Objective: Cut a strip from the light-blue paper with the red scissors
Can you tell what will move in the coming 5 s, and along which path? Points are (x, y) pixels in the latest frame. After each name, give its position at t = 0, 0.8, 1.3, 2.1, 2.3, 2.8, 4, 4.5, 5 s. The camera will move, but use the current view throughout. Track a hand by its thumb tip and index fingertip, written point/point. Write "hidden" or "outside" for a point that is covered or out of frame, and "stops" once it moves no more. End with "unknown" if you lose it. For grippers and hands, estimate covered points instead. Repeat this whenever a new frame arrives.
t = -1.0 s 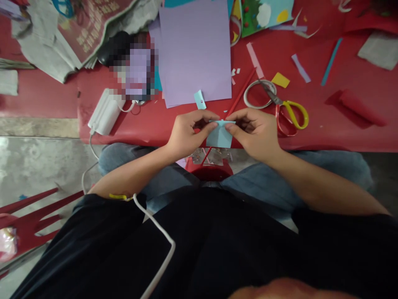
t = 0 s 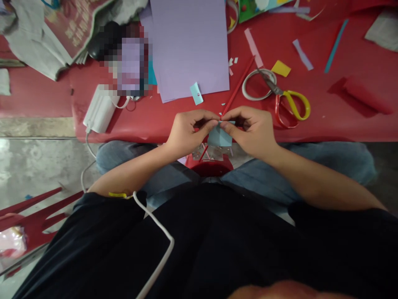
light-blue paper square: (220, 135) (215, 130) (217, 132) (214, 139) (215, 141) (212, 151) (212, 140) (214, 137) (212, 130)
left hand: (217, 123)/(220, 121) (211, 124)/(213, 126) (214, 122)/(212, 126) (215, 126)/(214, 128) (216, 131)/(216, 134) (217, 137)/(216, 140) (222, 140)/(214, 143) (221, 135)/(216, 138) (211, 129)/(213, 132)
right hand: (219, 124)/(221, 123) (222, 126)/(222, 126) (224, 118)/(224, 120) (219, 133)/(223, 133) (220, 136)/(224, 135) (223, 141)/(224, 142) (222, 136)/(225, 139) (228, 120)/(232, 127) (222, 139)/(224, 127)

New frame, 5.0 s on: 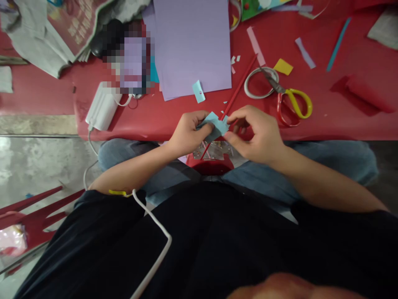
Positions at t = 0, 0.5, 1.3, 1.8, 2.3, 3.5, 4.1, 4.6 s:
light-blue paper square: (215, 127) (219, 132) (199, 126) (198, 128) (207, 140) (203, 124) (211, 131) (218, 134)
long red straw: (231, 101) (231, 101) (230, 106) (233, 90) (295, 88) (252, 69) (243, 74) (243, 74)
left hand: (214, 126)/(216, 129) (225, 127)/(217, 134) (200, 111)/(188, 123) (194, 113)/(189, 125) (210, 123)/(203, 133) (199, 111)/(200, 108) (206, 123)/(206, 121) (213, 128)/(209, 132)
right hand: (224, 136)/(226, 124) (229, 125)/(231, 136) (223, 107)/(235, 117) (228, 95)/(237, 108) (284, 88)/(248, 107) (252, 71)/(254, 79) (213, 119)/(218, 122) (231, 113)/(231, 105)

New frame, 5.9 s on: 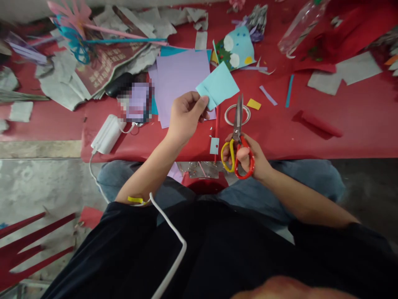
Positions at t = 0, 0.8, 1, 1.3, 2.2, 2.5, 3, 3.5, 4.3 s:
light-blue paper square: (218, 86) (226, 94) (222, 92) (233, 103) (232, 106) (228, 108) (229, 115) (226, 114) (266, 83)
scissors with red and yellow handles: (238, 143) (233, 151) (231, 151) (234, 147) (233, 143) (231, 141) (230, 142) (228, 136) hidden
left hand: (207, 93)/(204, 109) (217, 101)/(207, 117) (215, 99)/(207, 113) (223, 110)/(216, 122) (223, 112)/(215, 124) (220, 112)/(215, 122) (222, 118)/(216, 125) (221, 116)/(213, 123) (204, 139)/(199, 125)
right hand: (234, 155)/(230, 142) (225, 163)/(224, 153) (224, 162)/(223, 154) (228, 153)/(225, 150) (226, 145)/(231, 152) (222, 145)/(229, 151) (225, 145)/(224, 148) (219, 136)/(226, 144) (241, 118)/(250, 106)

